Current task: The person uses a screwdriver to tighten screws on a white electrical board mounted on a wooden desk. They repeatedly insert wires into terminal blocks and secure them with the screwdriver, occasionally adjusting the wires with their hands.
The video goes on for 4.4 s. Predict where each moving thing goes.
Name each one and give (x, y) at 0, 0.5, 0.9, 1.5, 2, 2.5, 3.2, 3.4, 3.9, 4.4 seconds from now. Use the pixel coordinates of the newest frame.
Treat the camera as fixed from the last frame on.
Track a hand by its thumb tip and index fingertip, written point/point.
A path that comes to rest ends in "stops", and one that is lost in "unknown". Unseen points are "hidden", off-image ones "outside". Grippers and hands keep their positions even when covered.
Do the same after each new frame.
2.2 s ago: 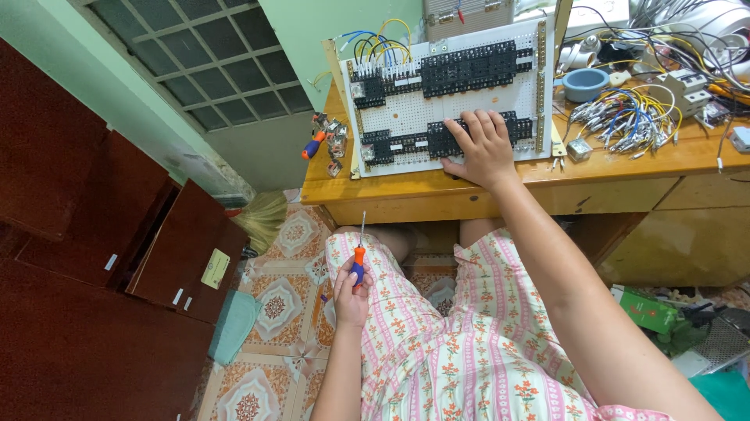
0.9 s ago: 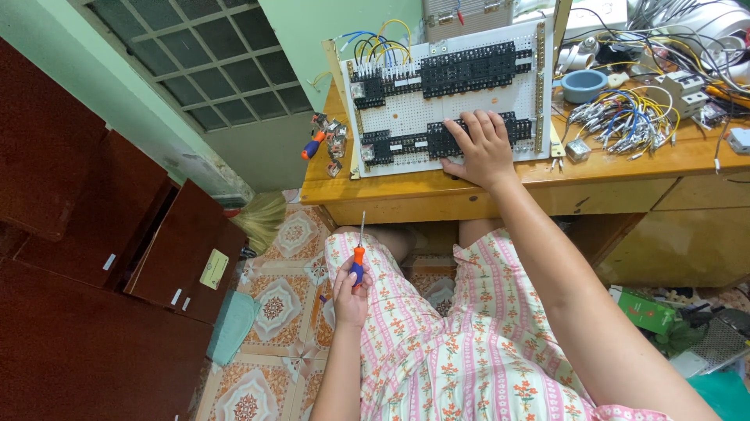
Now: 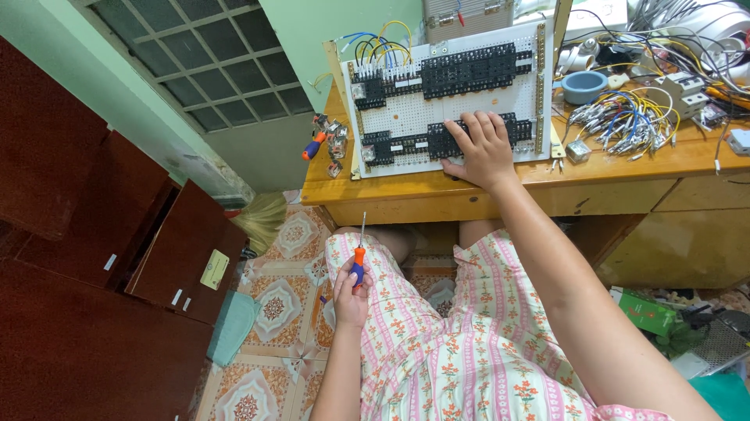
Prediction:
orange and blue screwdriver: (360, 255) (360, 254) (359, 255) (363, 252) (367, 254) (367, 253) (366, 253) (367, 252) (367, 253) (333, 197)
left hand: (355, 275)/(355, 258) (355, 275)/(355, 258) (354, 275)/(356, 257) (359, 272)/(355, 257) (358, 274)/(357, 260) (359, 273)/(357, 259) (359, 274)/(357, 260) (360, 274)/(357, 260) (360, 273)/(357, 259) (320, 215)/(311, 210)
right hand: (443, 158)/(445, 120) (444, 158)/(446, 120) (442, 158)/(446, 121) (443, 160)/(446, 122) (444, 160)/(447, 122) (443, 159)/(446, 122) (442, 159)/(446, 121) (443, 159)/(446, 121) (444, 159)/(446, 121) (429, 132)/(433, 103)

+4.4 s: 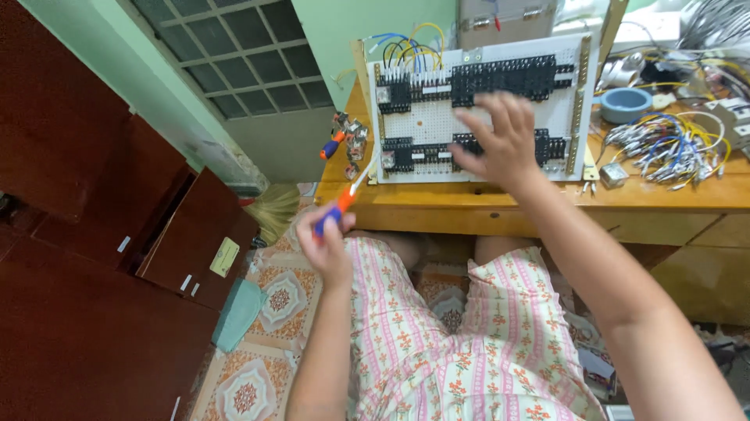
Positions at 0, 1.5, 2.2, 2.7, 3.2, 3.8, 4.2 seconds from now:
orange and blue screwdriver: (345, 201) (434, 79) hidden hidden hidden (377, 67) (383, 75)
left hand: (330, 218)/(321, 212) (435, 88)/(439, 72) (458, 70)/(433, 55) (464, 67)/(443, 53) (451, 73)/(442, 50) (369, 71)/(367, 66) (378, 80)/(373, 74)
right hand: (449, 141)/(455, 111) (438, 66)/(442, 66) (440, 61)/(442, 60) (455, 63)/(451, 62) (446, 53)/(446, 56) (447, 37)/(452, 48) (404, 59)/(407, 51)

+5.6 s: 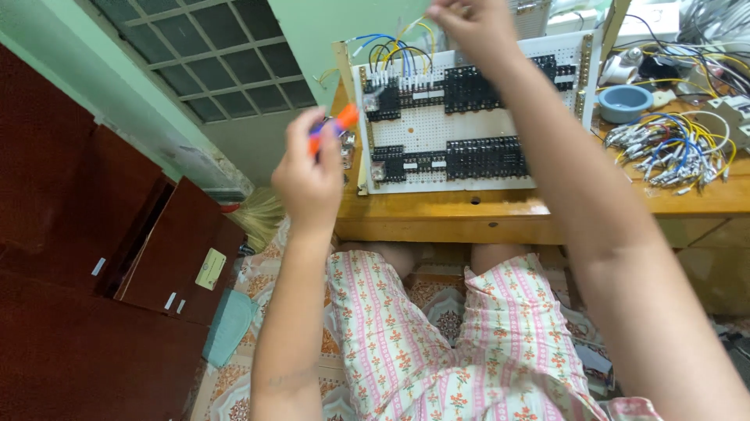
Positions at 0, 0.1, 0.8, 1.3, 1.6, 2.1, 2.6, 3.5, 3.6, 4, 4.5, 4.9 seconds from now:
orange and blue screwdriver: (345, 119) (336, 188) (345, 277) (352, 280) (353, 204) (405, 103) (415, 105) (415, 93) (415, 92) (389, 109) (351, 134) (355, 107)
short yellow jumper wire: (451, 6) (498, 19) (699, 77) hidden hidden hidden hidden hidden hidden hidden hidden hidden
black jumper wire: (412, 48) (412, 48) (412, 48) (412, 48) (412, 48) (406, 53) (406, 52) (409, 50) (411, 52) (413, 47) (407, 45) (376, 28)
left hand: (328, 131)/(323, 113) (305, 200)/(312, 189) (315, 287)/(329, 283) (335, 290)/(340, 284) (340, 224)/(337, 209) (405, 118)/(396, 96) (420, 117)/(417, 95) (419, 88)/(398, 53) (416, 90)/(396, 44) (418, 87)/(403, 48) (331, 148)/(320, 119) (347, 118)/(343, 108)

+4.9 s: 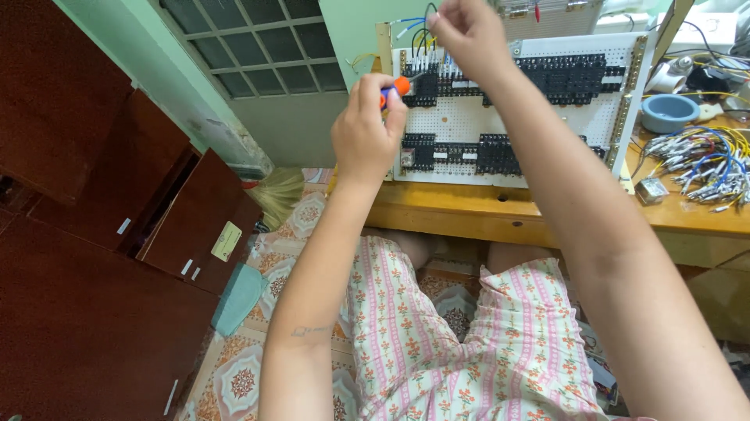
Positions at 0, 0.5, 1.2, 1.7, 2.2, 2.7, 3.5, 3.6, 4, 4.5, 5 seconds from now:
orange and blue screwdriver: (401, 87) (401, 80) (416, 64) (414, 60) (409, 62) (374, 207) (370, 258) (367, 260) (356, 261) (363, 258) (367, 259)
black jumper wire: (430, 7) (448, 16) (447, 13) (449, 12) (453, 6) hidden hidden hidden hidden hidden hidden
left hand: (392, 97)/(389, 86) (394, 91)/(393, 79) (411, 62)/(407, 56) (416, 64)/(408, 24) (415, 59)/(402, 24) (346, 213)/(349, 197) (343, 263)/(351, 253) (341, 266)/(349, 256) (336, 275)/(345, 265) (359, 280)/(357, 261) (361, 282)/(358, 264)
right hand: (434, 16)/(440, 24) (427, 55)/(437, 61) (432, 53)/(435, 58) (434, 54)/(443, 54) (431, 45)/(433, 49) (660, 26)/(655, 28) (705, 127)/(703, 120) (703, 128)/(700, 121) (682, 129)/(687, 115) (472, 177)/(497, 134) (475, 175)/(496, 139)

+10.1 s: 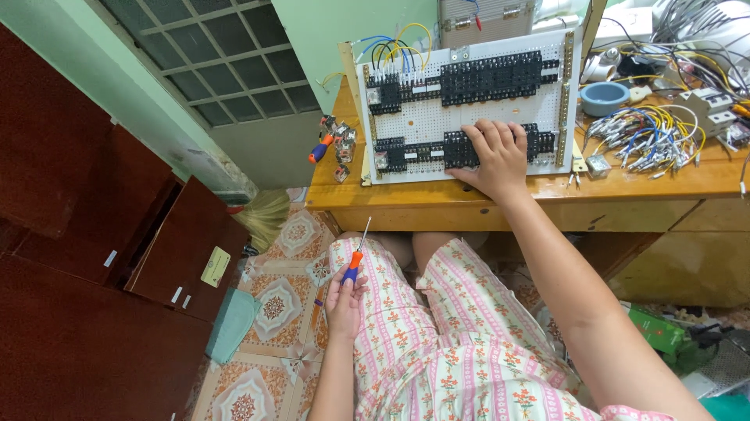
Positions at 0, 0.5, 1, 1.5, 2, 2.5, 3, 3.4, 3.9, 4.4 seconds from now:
orange and blue screwdriver: (356, 258) (357, 260) (352, 263) (381, 117) (406, 92) (408, 90) (410, 89) (368, 185) (369, 103) (373, 86)
long yellow jumper wire: (414, 23) (414, 23) (414, 23) (414, 23) (401, 35) (412, 26) (414, 28) (419, 26) (400, 40) (382, 50)
left hand: (347, 281)/(346, 266) (348, 281)/(346, 266) (337, 279)/(337, 269) (370, 126)/(364, 118) (411, 104)/(404, 94) (428, 88)/(416, 75) (414, 97)/(403, 87) (340, 195)/(347, 188) (363, 116)/(363, 108) (368, 91)/(368, 82)
right hand: (454, 173)/(465, 128) (455, 173)/(465, 129) (455, 173)/(465, 128) (432, 78)/(440, 73) (416, 73)/(429, 77) (418, 70)/(426, 72) (422, 65)/(430, 68) (451, 59)/(464, 63) (413, 58)/(406, 37) (391, 53)/(391, 54)

